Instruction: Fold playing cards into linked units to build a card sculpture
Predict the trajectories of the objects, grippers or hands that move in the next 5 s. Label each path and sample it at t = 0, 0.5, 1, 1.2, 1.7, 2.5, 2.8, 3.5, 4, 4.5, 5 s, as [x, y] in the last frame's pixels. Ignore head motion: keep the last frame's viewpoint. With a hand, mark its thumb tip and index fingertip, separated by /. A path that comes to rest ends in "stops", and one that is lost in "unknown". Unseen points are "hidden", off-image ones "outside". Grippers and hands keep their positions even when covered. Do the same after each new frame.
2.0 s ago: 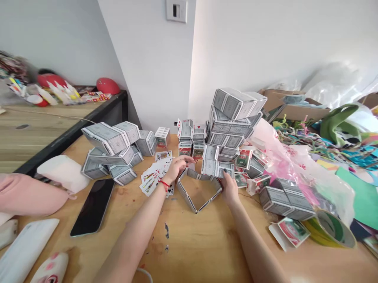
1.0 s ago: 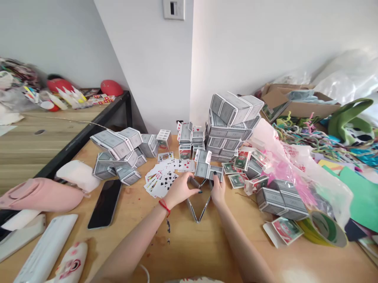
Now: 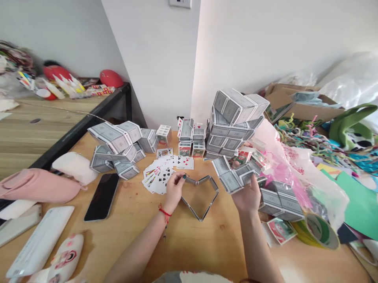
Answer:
heart-shaped loop of folded cards: [199, 197] [200, 192] [194, 175] [191, 170] stops
panel of linked gray-backed cards: [235, 174] [244, 189] [241, 188] [216, 183] [204, 188] [198, 172] [200, 168] [205, 169] stops
left hand: [185, 178]/[185, 176] [194, 210]/[194, 192] [194, 196]/[192, 181] [196, 198]/[198, 189] [201, 198]/[201, 191] [191, 184]/[191, 177] [194, 186]/[193, 176] [199, 185]/[198, 177] stops
right hand: [254, 175]/[243, 166] [275, 183]/[252, 173] [250, 180]/[245, 168] [211, 193]/[217, 171] [196, 205]/[202, 177] [207, 185]/[206, 165] [207, 180]/[205, 166] [211, 177]/[211, 169] [212, 177]/[211, 170] [212, 177]/[211, 169] [213, 176]/[211, 166]

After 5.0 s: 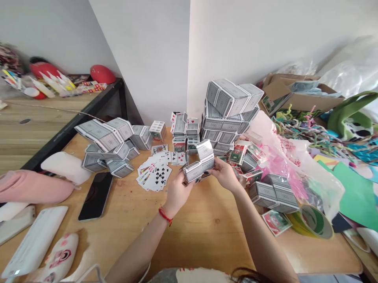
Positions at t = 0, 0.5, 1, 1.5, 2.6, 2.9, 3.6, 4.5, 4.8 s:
left hand: [194, 180]/[192, 175] [187, 186]/[189, 182] [188, 187]/[190, 188] [187, 187]/[189, 187] [183, 189]/[185, 190] [182, 189]/[184, 191] [184, 185]/[185, 186] [185, 184]/[184, 184] [185, 181]/[181, 171]

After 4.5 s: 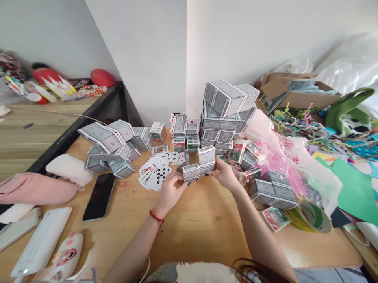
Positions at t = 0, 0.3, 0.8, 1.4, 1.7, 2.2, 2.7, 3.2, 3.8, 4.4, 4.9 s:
left hand: [186, 183]/[185, 183] [186, 180]/[182, 170] [185, 181]/[184, 177] [185, 180]/[182, 178] [185, 180]/[183, 178] [185, 181]/[183, 179] [185, 181]/[184, 177] stops

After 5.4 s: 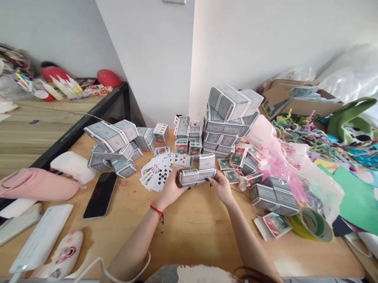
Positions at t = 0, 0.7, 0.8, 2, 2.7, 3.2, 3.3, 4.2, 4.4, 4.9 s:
heart-shaped loop of folded cards: [194, 184] [200, 185] [199, 184] [189, 191] [189, 191] [191, 192] [193, 191] [197, 188] [198, 188] [197, 195]
panel of linked gray-backed cards: [198, 171] [194, 176] [194, 176] [193, 173] [192, 171] [192, 169] [193, 169] [190, 170] stops
left hand: [187, 187]/[183, 167] [185, 193]/[191, 174] [185, 195]/[192, 175] [186, 196]/[195, 178] [184, 180]/[182, 168] [192, 184]/[184, 166] [192, 185]/[184, 166] [194, 191]/[191, 174] [192, 192]/[189, 175] [191, 196]/[191, 176]
right hand: [208, 178]/[209, 176] [203, 187]/[215, 167] unknown

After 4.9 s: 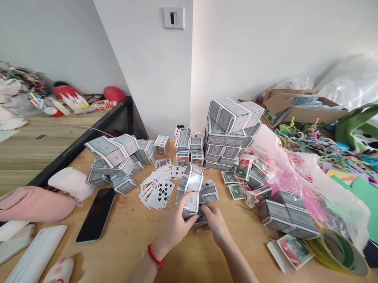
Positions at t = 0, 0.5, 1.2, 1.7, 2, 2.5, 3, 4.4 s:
heart-shaped loop of folded cards: [200, 216] [199, 213] [184, 209] [187, 215] [197, 206] [194, 216] [194, 217] [195, 208]
left hand: [194, 217]/[194, 193] [201, 221]/[203, 200] [191, 197]/[187, 187] [193, 201]/[190, 186] [189, 197]/[186, 183] [186, 192]/[184, 179] [194, 203]/[192, 184] [196, 211]/[197, 188]
right hand: [199, 206]/[197, 209] [202, 204]/[199, 201] [193, 217]/[194, 192] [194, 219]/[193, 211] [198, 210]/[199, 206] [199, 202]/[203, 196] [195, 209]/[196, 206] [199, 204]/[203, 202]

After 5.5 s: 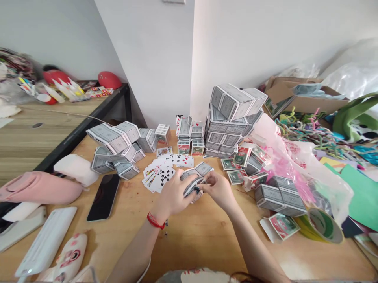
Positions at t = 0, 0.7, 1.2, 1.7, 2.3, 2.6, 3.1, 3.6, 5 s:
heart-shaped loop of folded cards: [197, 194] [199, 192] [202, 196] [203, 189] [203, 190] [202, 190] hidden hidden hidden
panel of linked gray-backed cards: [197, 176] [198, 175] [201, 172] [198, 170] [197, 170] [197, 171] [194, 167] [195, 163] [191, 170]
left hand: [195, 192]/[199, 178] [195, 197]/[198, 185] [191, 183]/[190, 174] [192, 180]/[193, 177] [192, 180]/[193, 177] [193, 180]/[195, 175] [189, 172]/[192, 172] [193, 173]/[192, 164] [191, 182]/[188, 169]
right hand: [198, 186]/[204, 184] [202, 184]/[190, 185] [204, 181]/[199, 176] [204, 178]/[204, 169] [204, 176]/[203, 168] [206, 177]/[200, 168] [200, 185]/[199, 168] [202, 183]/[204, 170] [202, 178]/[202, 166]

